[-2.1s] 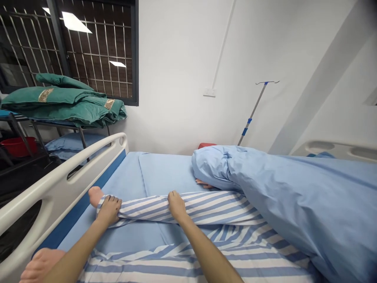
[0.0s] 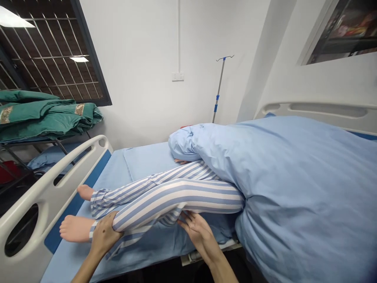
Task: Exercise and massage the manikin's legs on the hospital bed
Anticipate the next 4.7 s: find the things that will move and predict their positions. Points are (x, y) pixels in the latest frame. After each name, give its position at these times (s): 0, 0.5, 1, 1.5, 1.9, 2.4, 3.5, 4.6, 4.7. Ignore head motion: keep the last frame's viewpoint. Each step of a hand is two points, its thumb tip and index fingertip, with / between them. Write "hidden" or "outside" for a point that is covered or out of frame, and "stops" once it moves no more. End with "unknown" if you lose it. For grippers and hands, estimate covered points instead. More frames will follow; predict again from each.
manikin's left leg in striped pajamas: (176, 197) (182, 194) (172, 211) (163, 224) (171, 209) (187, 192) (166, 222) (186, 190) (185, 191)
right hand: (192, 221)/(187, 207) (199, 217)/(193, 204) (190, 231)/(188, 225) (182, 237)/(184, 238) (189, 231)/(189, 227) (208, 211)/(201, 202) (181, 235)/(181, 232) (207, 206)/(200, 201) (207, 207)/(200, 201)

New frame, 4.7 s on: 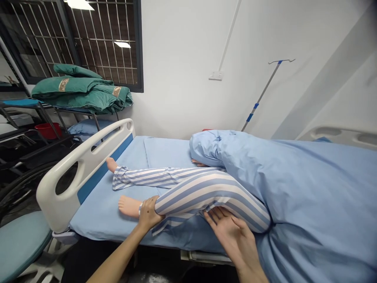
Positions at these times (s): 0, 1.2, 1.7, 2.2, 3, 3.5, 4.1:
manikin's left leg in striped pajamas: (201, 191) (176, 210) (174, 213) (173, 203) (174, 212) (171, 215) (169, 213)
left hand: (160, 213)/(160, 199) (115, 210)/(125, 200) (112, 208)/(122, 199) (111, 191)/(124, 183) (115, 206)/(124, 198) (115, 213)/(124, 200) (100, 206)/(97, 213)
right hand: (233, 213)/(224, 206) (194, 225)/(195, 227) (188, 229)/(189, 229) (189, 223)/(190, 223) (186, 228)/(187, 230) (177, 252)/(177, 249) (173, 209)/(172, 209)

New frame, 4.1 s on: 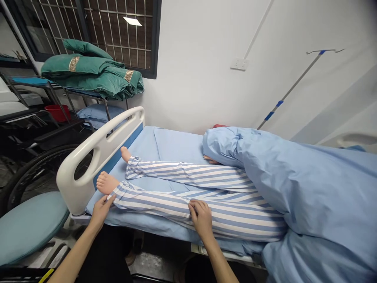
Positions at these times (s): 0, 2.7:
manikin's left leg in striped pajamas: (186, 211) (179, 198)
left hand: (116, 196)/(113, 203) (147, 186)/(150, 189)
right hand: (190, 207)/(188, 207) (128, 175)/(134, 167)

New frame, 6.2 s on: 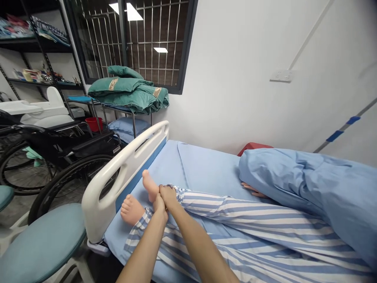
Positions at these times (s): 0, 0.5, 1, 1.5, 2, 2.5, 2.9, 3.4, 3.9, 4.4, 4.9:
left hand: (127, 198)/(133, 205) (128, 199)/(134, 199) (127, 199)/(134, 202) (128, 198)/(134, 204) (128, 197)/(132, 199) (127, 199)/(133, 204) (128, 198)/(133, 203) (125, 201)/(132, 199) (152, 190)/(156, 198) (127, 199)/(134, 201) (126, 201)/(134, 201)
right hand: (162, 190)/(161, 189) (161, 194)/(160, 193) (161, 197)/(160, 195) (162, 196)/(159, 194) (163, 201)/(159, 196) (163, 194)/(159, 194) (163, 198)/(159, 192) (162, 201)/(161, 197) (163, 194)/(160, 194) (164, 200)/(163, 196) (165, 194)/(162, 193)

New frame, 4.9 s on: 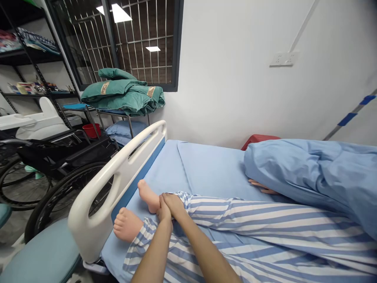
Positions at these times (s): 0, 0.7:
right hand: (166, 200)/(163, 199) (165, 210)/(164, 204)

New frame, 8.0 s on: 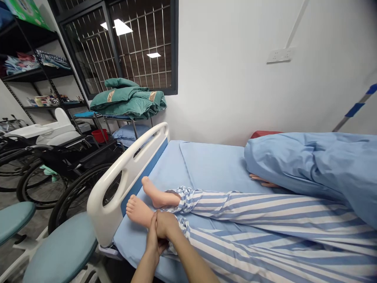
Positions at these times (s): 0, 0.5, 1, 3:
manikin's left leg in striped pajamas: (247, 259) (251, 271) (252, 266) (256, 272)

